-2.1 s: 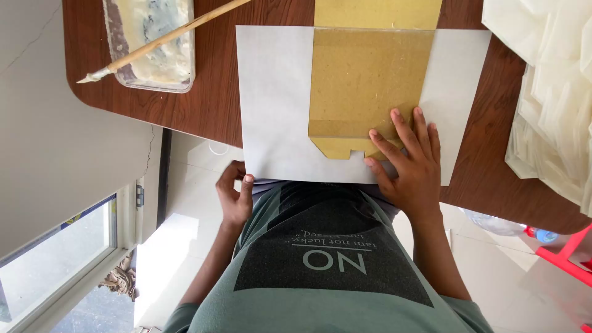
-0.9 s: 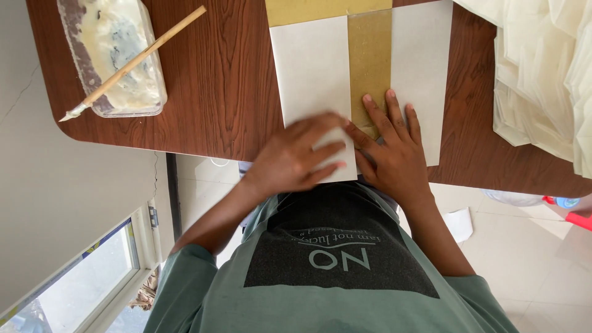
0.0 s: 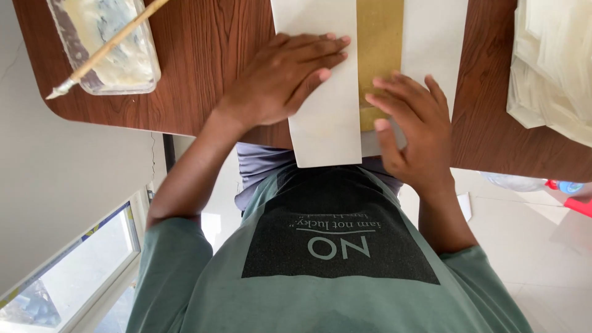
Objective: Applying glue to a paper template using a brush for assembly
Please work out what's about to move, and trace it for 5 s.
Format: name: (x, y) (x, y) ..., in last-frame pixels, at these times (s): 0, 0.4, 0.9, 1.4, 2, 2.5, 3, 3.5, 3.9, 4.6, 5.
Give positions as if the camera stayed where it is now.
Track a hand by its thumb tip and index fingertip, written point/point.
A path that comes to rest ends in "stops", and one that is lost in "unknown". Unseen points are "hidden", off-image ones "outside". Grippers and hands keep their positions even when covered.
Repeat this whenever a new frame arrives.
white paper sheet: (350, 74) (346, 75) (347, 68) (348, 72) (339, 77) (337, 76) (337, 76) (338, 78) (335, 78) stops
left hand: (326, 71)/(347, 54) (329, 71)/(339, 56) (342, 76)/(352, 32) (345, 109)/(361, 21) (344, 112)/(350, 16) (343, 107)/(342, 4) (340, 107)/(352, 12) (340, 107)/(348, 13) (339, 111)/(355, 15) (336, 113)/(353, 17) (333, 126)/(348, 22)
right hand: (382, 117)/(370, 99) (297, 163)/(283, 125) (312, 185)/(294, 166) (407, 88)/(445, 55) (376, 84)/(386, 91) (349, 86)/(361, 93) (353, 92)/(364, 98) (379, 58)/(373, 30) (357, 79)/(364, 13) (347, 108)/(349, 43) (350, 169)/(335, 147)

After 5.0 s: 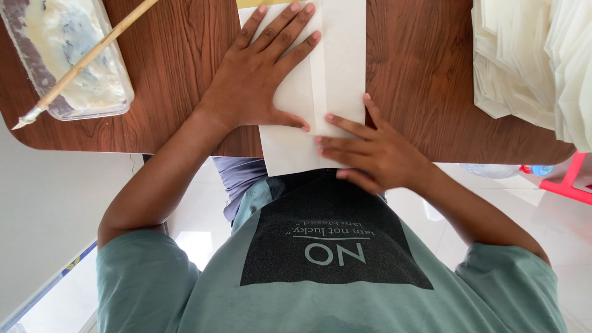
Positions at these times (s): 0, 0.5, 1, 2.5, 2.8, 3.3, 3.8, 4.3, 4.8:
left hand: (315, 133)/(319, 31) (318, 128)/(293, 39) (306, 139)/(295, 41) (298, 144)/(304, 37) (296, 143)/(302, 43) (295, 144)/(312, 33) (298, 143)/(293, 32) (302, 144)/(292, 32) (296, 148)/(312, 34)
right hand: (336, 173)/(319, 153) (336, 100)/(334, 34) (334, 99)/(328, 38) (350, 133)/(332, 127) (338, 73)/(338, 17) (340, 72)/(320, 34) (335, 82)/(319, 33) (331, 92)/(319, 36) (324, 109)/(314, 43)

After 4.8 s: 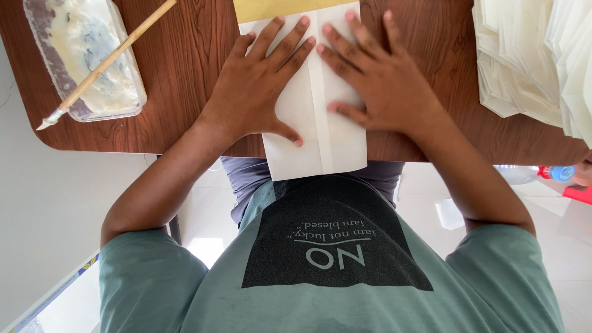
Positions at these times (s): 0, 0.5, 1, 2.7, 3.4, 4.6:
clear plastic glue tub: (84, 57) (84, 57) (84, 57) hidden (137, 74) (154, 73)
wooden-handled brush: (107, 63) (107, 63) (107, 63) hidden (229, 94) (270, 108)
right hand: (325, 108)/(315, 46) (317, 182)/(305, 143) (270, 202)/(254, 162) (236, 103)/(229, 111) (147, 154)/(133, 96) (134, 112)/(151, 102)

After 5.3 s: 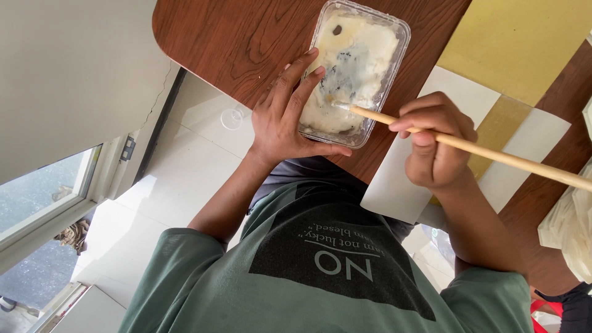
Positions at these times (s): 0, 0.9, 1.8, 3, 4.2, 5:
clear plastic glue tub: (350, 75) (351, 75) (329, 50) stops
wooden-handled brush: (467, 146) (477, 151) (562, 149) outside outside (521, 226)
left hand: (357, 154)/(321, 71) (358, 154)/(322, 72) (367, 205)/(374, 179) (448, 182)/(484, 129) (444, 184)/(484, 120) (445, 186)/(483, 120)
right hand: (420, 132)/(395, 120) (431, 121)/(411, 110) outside/(565, 161) outside/(591, 141) (563, 164)/(534, 158) (503, 184)/(508, 175)

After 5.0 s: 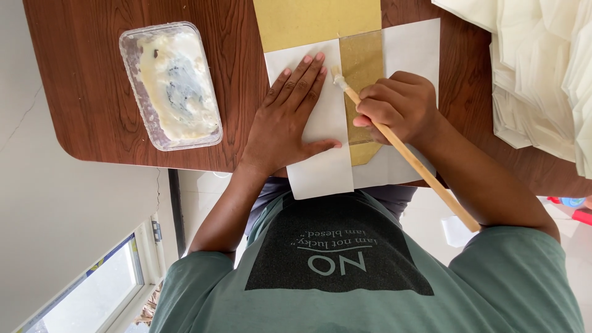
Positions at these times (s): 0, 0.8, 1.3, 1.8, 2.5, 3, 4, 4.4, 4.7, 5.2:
wooden-handled brush: (402, 148) (419, 106) (452, 117) (451, 93) (428, 126) (422, 61) (417, 125) (447, 77) (469, 38) (428, 109)
left hand: (344, 143)/(325, 69) (345, 142)/(325, 69) (344, 143)/(325, 70) (344, 142)/(325, 70) (345, 142)/(326, 69) (344, 144)/(324, 69) (346, 150)/(325, 69) (348, 156)/(324, 68) stops
right hand: (356, 119)/(366, 106) (367, 76)/(368, 68) (378, 106)/(375, 103) (377, 72)/(377, 71) (367, 101)/(366, 91) (378, 87)/(372, 97) (364, 96)/(366, 85) (383, 90)/(381, 98) (397, 51)/(389, 63) (374, 79)/(372, 75)

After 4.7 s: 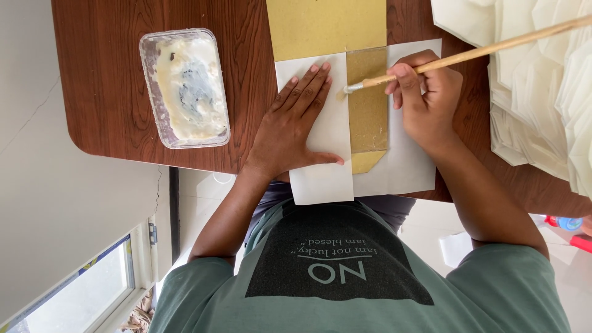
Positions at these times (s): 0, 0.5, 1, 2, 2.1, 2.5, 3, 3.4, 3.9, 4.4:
wooden-handled brush: (467, 56) (427, 120) (436, 118) (469, 91) (464, 93) (428, 87) (267, 123) (243, 120) (242, 113) (242, 107)
left hand: (348, 162)/(331, 79) (348, 163)/(330, 78) (347, 163)/(330, 78) (347, 157)/(330, 78) (342, 155)/(326, 82) (245, 123)/(157, 86) (241, 133)/(143, 109) (234, 133)/(145, 106) stops
right hand: (399, 65)/(392, 76) (377, 90)/(375, 86) (379, 92)/(377, 86) (425, 99)/(405, 96) (433, 98)/(411, 92) (409, 83)/(418, 72) (211, 108)/(211, 101) (193, 120)/(196, 112) (191, 105)/(194, 98) (196, 103)/(203, 96)

